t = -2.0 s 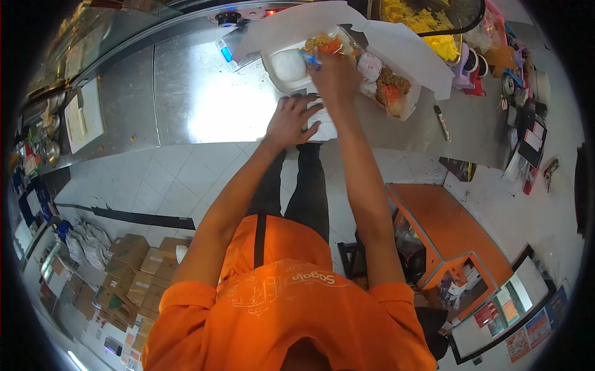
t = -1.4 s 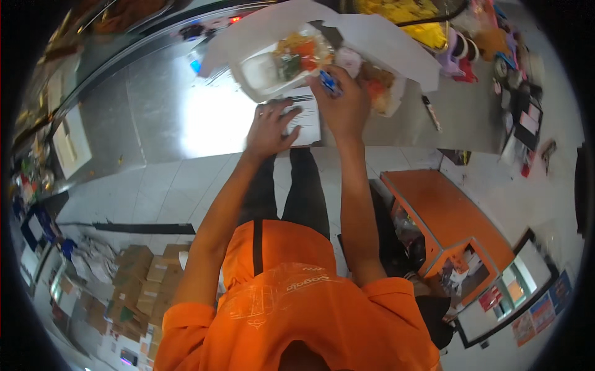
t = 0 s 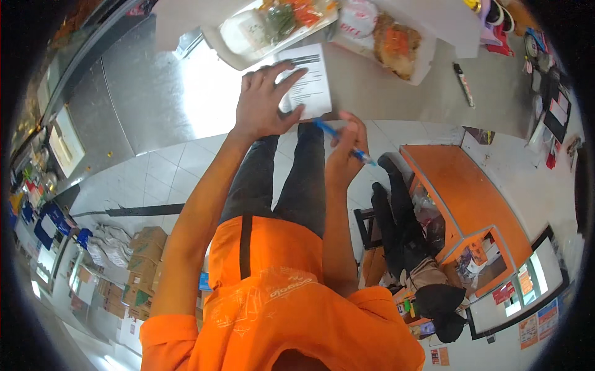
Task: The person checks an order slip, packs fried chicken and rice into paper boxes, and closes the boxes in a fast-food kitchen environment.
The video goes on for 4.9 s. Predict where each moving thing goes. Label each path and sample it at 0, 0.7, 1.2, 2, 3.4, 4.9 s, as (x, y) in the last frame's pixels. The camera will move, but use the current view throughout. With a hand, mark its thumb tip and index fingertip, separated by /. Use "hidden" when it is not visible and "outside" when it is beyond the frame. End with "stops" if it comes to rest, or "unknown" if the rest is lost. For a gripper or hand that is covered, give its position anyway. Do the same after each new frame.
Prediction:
blue ballpoint pen: (344, 142) (322, 116) (340, 125) (321, 126) (439, 70) hidden
red paper meal box with chicken, rice and greens: (270, 23) (270, 23) (270, 23) (270, 23) (270, 23) (250, 43)
left hand: (300, 106)/(304, 71) (302, 106)/(302, 67) (303, 109)/(301, 67) (302, 113)/(303, 66) (289, 100)/(288, 71) (204, 78)/(210, 62)
right hand: (346, 124)/(341, 114) (324, 105)/(324, 99) (337, 114)/(336, 108) (322, 115)/(321, 110) (408, 92)/(427, 85) (268, 78)/(264, 62)

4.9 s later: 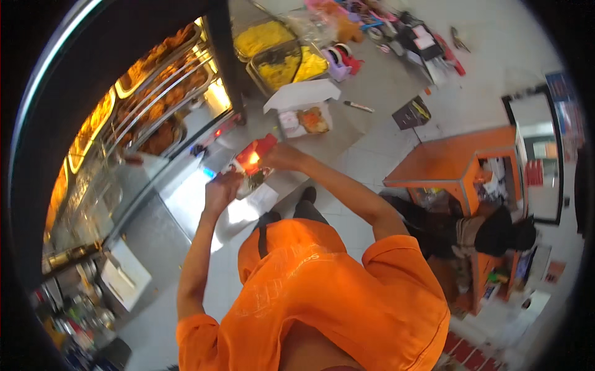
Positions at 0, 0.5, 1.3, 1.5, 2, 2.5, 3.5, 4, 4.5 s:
red paper meal box with chicken, rice and greens: (253, 163) (244, 172) (243, 174) (240, 177) (245, 175) (254, 172) (257, 169) (260, 166) (258, 164)
left hand: (243, 184)/(242, 175) (241, 179)/(241, 155) (224, 182)/(216, 182) (218, 182)/(220, 185) (230, 187)/(229, 186) (249, 196)/(247, 175) (258, 189)/(255, 179) (262, 188)/(254, 169) (250, 176)/(242, 175)
right hand: (273, 173)/(266, 167) (255, 168)/(240, 158) (255, 166)/(261, 156) (254, 160)/(257, 161) (260, 165)/(260, 163) (277, 178)/(267, 172) (353, 82)/(355, 87) (267, 184)/(268, 188) (267, 194)/(276, 189)

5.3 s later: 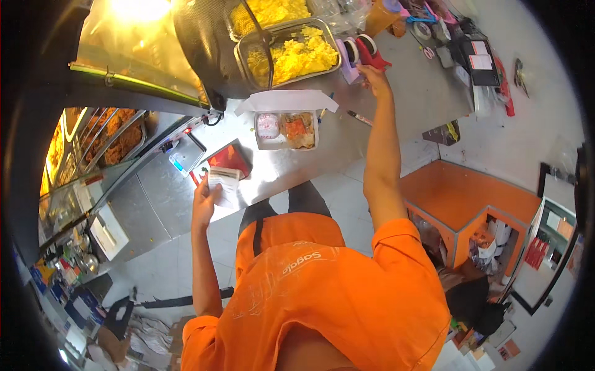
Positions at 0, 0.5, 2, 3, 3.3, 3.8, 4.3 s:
white printed order slip: (223, 187) (222, 170) (238, 160) (230, 156) stops
red paper meal box with chicken, rice and greens: (221, 166) (222, 170) (234, 160) (225, 153) stops
red paper meal box with chicken and wrapped rice: (286, 130) (286, 130) (286, 130) (286, 129) (288, 130) (289, 127) (306, 125)
left hand: (219, 186)/(216, 171) (218, 167)/(219, 152) (250, 183)/(235, 164) (262, 125)/(248, 106) (276, 151)/(278, 124) (279, 142)/(279, 123) (273, 119)/(273, 127)
right hand: (359, 65)/(358, 69) (342, 101)/(344, 104) (364, 77)/(362, 78) (328, 90)/(331, 84) (307, 142)/(299, 122) (311, 139)/(310, 122) (330, 117)/(327, 125)

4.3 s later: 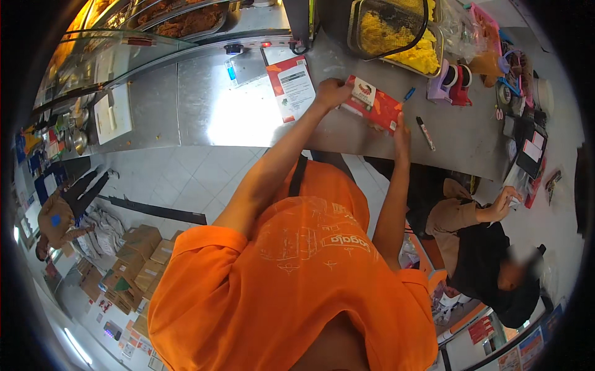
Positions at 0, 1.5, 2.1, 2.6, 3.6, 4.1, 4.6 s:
red paper meal box with chicken and wrapped rice: (372, 105) (370, 106) (371, 107) (372, 107) (385, 109) (388, 94) (386, 95)
left hand: (353, 83)/(346, 90) (368, 82)/(362, 73) (352, 88)/(339, 93) (349, 107)/(349, 87) (361, 123)/(367, 112) (364, 116)/(372, 99) (366, 113)/(368, 87)
right hand: (402, 113)/(391, 116) (403, 103)/(397, 97) (397, 112)/(391, 117) (383, 121)/(393, 114) (439, 88)/(434, 90) (423, 110)/(420, 113) (371, 110)/(379, 114)

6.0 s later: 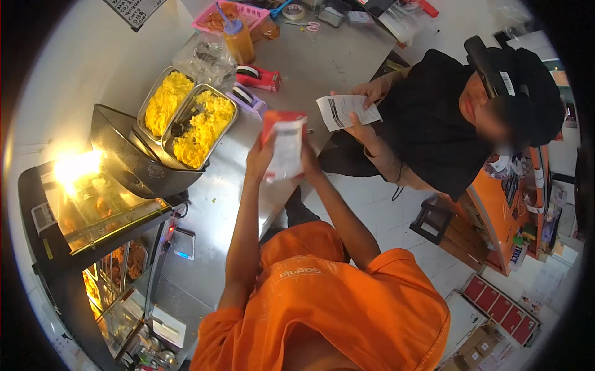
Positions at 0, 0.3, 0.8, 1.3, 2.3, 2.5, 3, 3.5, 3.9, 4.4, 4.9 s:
white printed order slip: (287, 148) (294, 125) (305, 89) (305, 89) hidden hidden hidden hidden hidden hidden hidden
red paper meal box with chicken, rice and greens: (284, 148) (309, 98) (291, 94) (291, 94) (291, 94) (291, 94) (291, 94) (291, 94) (291, 94) (291, 94) hidden
red paper meal box with chicken and wrapped rice: (282, 134) (305, 111) (286, 107) (286, 107) (286, 107) (286, 107) (286, 107) (286, 107) (286, 107) (286, 107) hidden
long white printed order slip: (348, 111) (348, 111) (348, 111) (215, 210) (115, 368) (112, 369) (113, 362) (117, 365) (118, 368) stops
left hand: (270, 133)/(268, 132) (292, 93)/(287, 95) (286, 129)/(284, 128) (209, 244)/(185, 218) (128, 363)/(121, 356) (123, 362)/(117, 356) (124, 362)/(118, 357) (130, 370)/(124, 363) (128, 370)/(122, 364) stops
right hand: (299, 134)/(293, 130) (324, 95)/(323, 97) (319, 155)/(300, 154) (241, 192)/(218, 197) (102, 370)/(95, 370) (97, 366)/(96, 370) (101, 365)/(100, 368) (109, 366)/(104, 369) stops

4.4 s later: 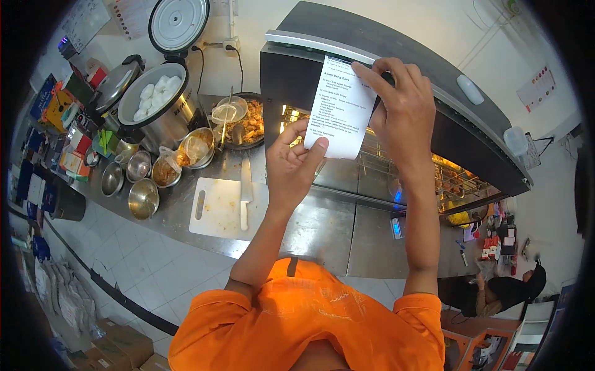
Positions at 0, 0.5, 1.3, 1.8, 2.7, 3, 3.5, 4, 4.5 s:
long white printed order slip: (340, 108) (341, 102) (349, 103) (353, 99) (355, 92) stops
left hand: (325, 140)/(315, 121) (324, 135)/(315, 117) (325, 139)/(318, 122) (326, 139)/(320, 121) (237, 159)/(242, 117) outside outside (305, 225)/(298, 229) (267, 242)/(263, 249)
right hand: (383, 97)/(363, 69) (380, 97)/(362, 69) (389, 100)/(372, 72) (416, 110)/(403, 82) outside outside outside (311, 238)/(304, 239) (304, 249)/(302, 249)

